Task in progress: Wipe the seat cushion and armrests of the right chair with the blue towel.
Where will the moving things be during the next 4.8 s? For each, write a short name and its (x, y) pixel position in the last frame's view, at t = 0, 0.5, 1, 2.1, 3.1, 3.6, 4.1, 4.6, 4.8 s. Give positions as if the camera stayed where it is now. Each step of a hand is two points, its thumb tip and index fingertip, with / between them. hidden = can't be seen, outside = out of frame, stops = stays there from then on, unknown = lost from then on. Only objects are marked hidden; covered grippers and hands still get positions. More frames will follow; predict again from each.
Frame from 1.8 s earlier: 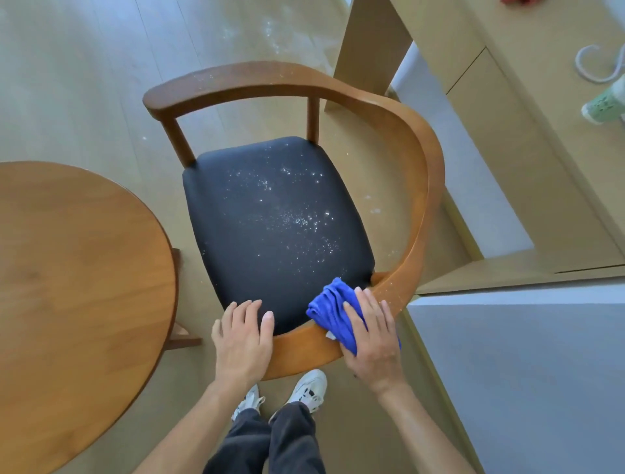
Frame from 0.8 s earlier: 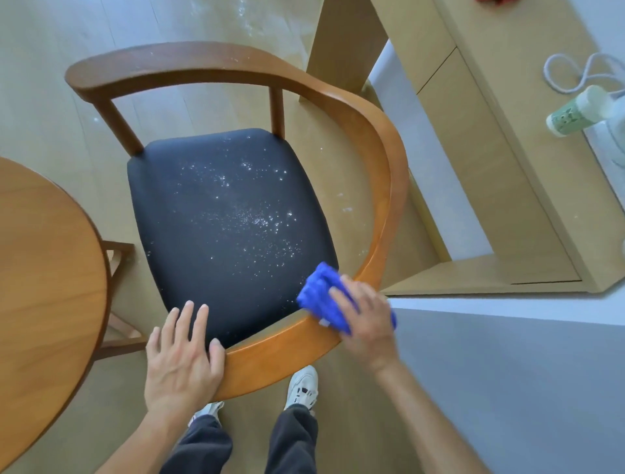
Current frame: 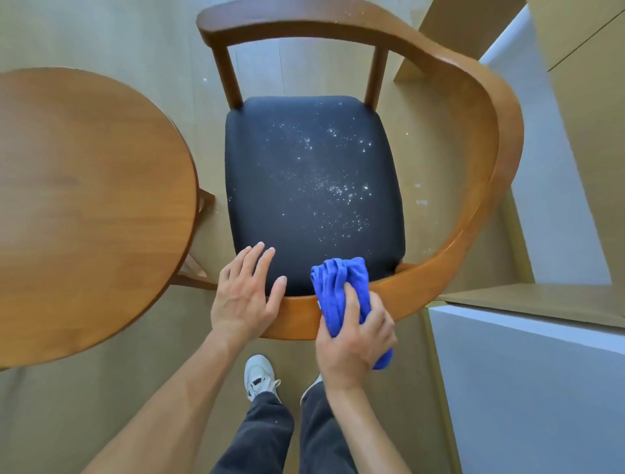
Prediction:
blue towel: (346, 301) (376, 289) (232, 319) (488, 172) (493, 97) (465, 63) (439, 50) (381, 31) (335, 14)
left hand: (280, 278)/(269, 255) (231, 256)/(240, 242) (189, 266)/(202, 252) (369, 272)/(348, 264) (369, 282)/(352, 267) (373, 281)/(354, 257) (300, 136)/(281, 113) (237, 57)/(216, 24) (221, 53)/(198, 18)
right hand: (329, 308)/(346, 288) (375, 304)/(389, 283) (221, 331)/(218, 304) (480, 196)/(491, 156) (474, 109)/(494, 73) (434, 81)/(455, 43) (417, 65)/(431, 27) (362, 33)/(374, 5) outside

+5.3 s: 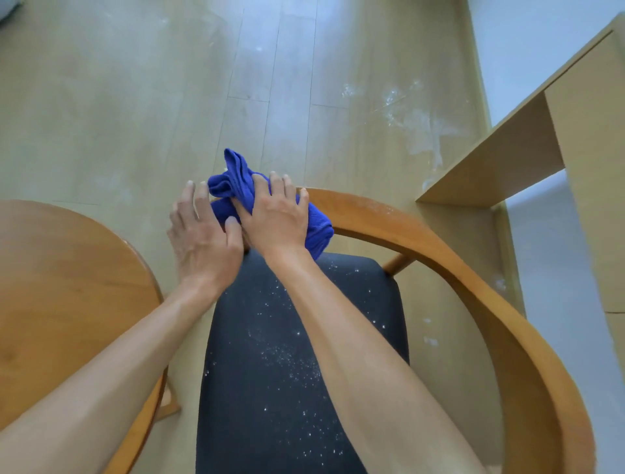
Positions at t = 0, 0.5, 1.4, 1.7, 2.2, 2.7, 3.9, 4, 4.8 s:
blue towel: (266, 205) (332, 217) (388, 223) (244, 212) (402, 224) (232, 216) (446, 259) (441, 259) (481, 296)
left hand: (226, 218)/(204, 184) (332, 191)/(311, 175) (405, 222)/(400, 215) (250, 193)/(243, 175) (422, 228)/(418, 220) (234, 190)/(227, 174) (384, 211)/(387, 177) (332, 205)/(330, 170) (272, 209)/(247, 177)
right hand: (238, 199)/(261, 179) (447, 262)/(466, 249) (442, 272)/(465, 280) (442, 272)/(464, 279) (442, 272)/(468, 281) (444, 273)/(464, 278) (477, 247)/(494, 233) (456, 236)/(479, 224) (473, 273)/(502, 270)

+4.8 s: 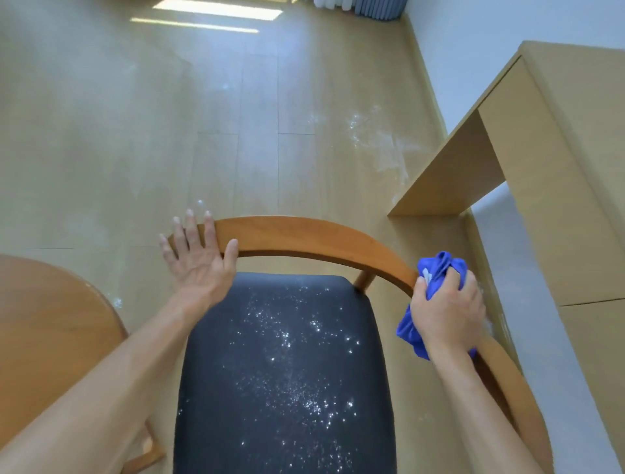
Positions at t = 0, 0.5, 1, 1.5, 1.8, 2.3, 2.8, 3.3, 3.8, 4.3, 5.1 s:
blue towel: (436, 303) (281, 237) (428, 300) (342, 283) (346, 326) (338, 357) (322, 397) (295, 282) (288, 299) (287, 340) (339, 301)
left hand: (230, 240)/(204, 211) (230, 244)/(204, 218) (230, 242)/(204, 217) (293, 275)/(299, 264) (334, 326)/(340, 301) (340, 333)/(339, 322) (292, 420)/(291, 391) (257, 309)/(269, 281) (213, 316)/(209, 293) (213, 315)/(208, 291) (218, 321)/(222, 293)
right hand: (425, 282)/(452, 276) (246, 224)/(262, 207) (422, 274)/(440, 265) (348, 261)/(354, 233) (359, 310)/(359, 252) (391, 375)/(385, 262) (354, 386)/(342, 369) (323, 310)/(311, 282) (268, 320)/(262, 285) (272, 356)/(270, 333) (332, 306)/(329, 286)

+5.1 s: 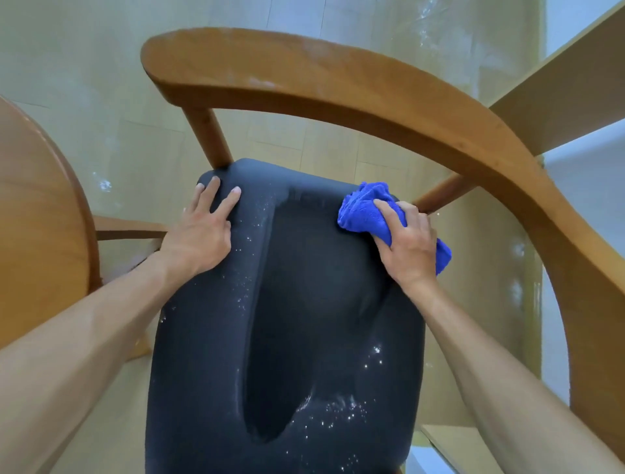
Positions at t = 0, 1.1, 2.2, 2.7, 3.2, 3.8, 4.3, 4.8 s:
blue towel: (389, 225) (286, 217) (284, 437) (403, 249) (206, 224) (218, 217) (194, 351) (201, 264)
left hand: (223, 219)/(232, 182) (207, 214)/(232, 181) (209, 217)/(228, 183) (278, 332)/(281, 271) (275, 327)/(274, 272) (249, 214)/(203, 195) (199, 371)/(171, 347) (202, 281)/(173, 255)
right hand: (377, 230)/(380, 203) (274, 224)/(278, 192) (283, 435)/(266, 446) (401, 236)/(418, 223) (191, 236)/(163, 215) (315, 263)/(331, 230) stops

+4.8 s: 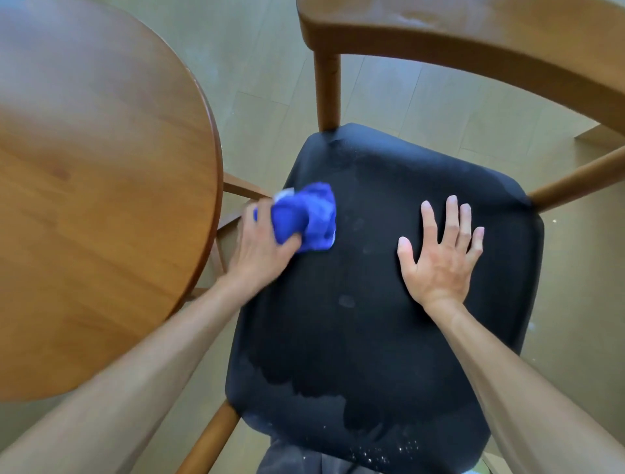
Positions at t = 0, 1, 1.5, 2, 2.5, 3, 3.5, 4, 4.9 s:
blue towel: (299, 218) (291, 345) (343, 199) (354, 277) (401, 258) (258, 395) (294, 429) (367, 447) (405, 349)
left hand: (297, 233)/(276, 206) (274, 362)/(271, 316) (319, 225)/(307, 166) (288, 282)/(290, 234) (289, 282)/(292, 237) (281, 273)/(287, 239) (287, 304)/(288, 252) (301, 316)/(289, 254) (304, 316)/(291, 252)
right hand: (408, 238)/(433, 205) (408, 238)/(432, 205) (348, 217)/(355, 169) (354, 293)/(336, 265) (396, 266)/(386, 231) (255, 423)/(228, 403) (295, 447)/(274, 455) outside (383, 366)/(381, 334)

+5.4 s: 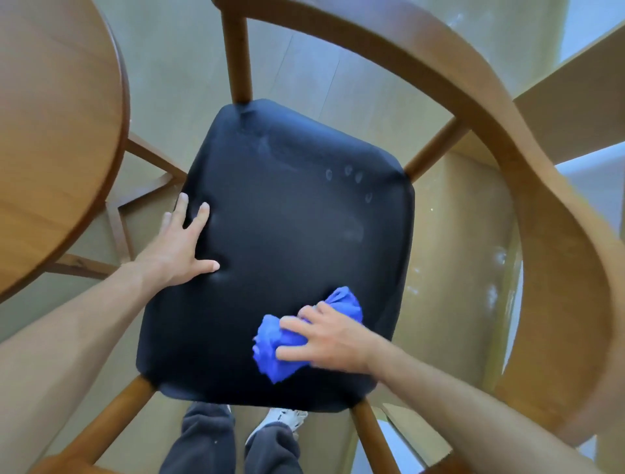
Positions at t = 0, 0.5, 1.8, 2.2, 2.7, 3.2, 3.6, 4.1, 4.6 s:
blue towel: (303, 334) (349, 185) (259, 134) (409, 207) (333, 350) (384, 339) (294, 387) (243, 320) hidden
left hand: (218, 263)/(203, 203) (218, 258)/(203, 200) (219, 258)/(205, 198) (221, 255)/(206, 197) (218, 258)/(204, 202) (217, 261)/(203, 203) (212, 260)/(202, 203) (194, 259)/(208, 258) unknown
right hand: (311, 335)/(291, 346) (331, 174)/(351, 149) (264, 140)/(248, 105) (413, 219)/(412, 185) (325, 350)/(354, 325) (379, 338)/(404, 323) (292, 372)/(317, 390) (229, 333)/(264, 278) unknown

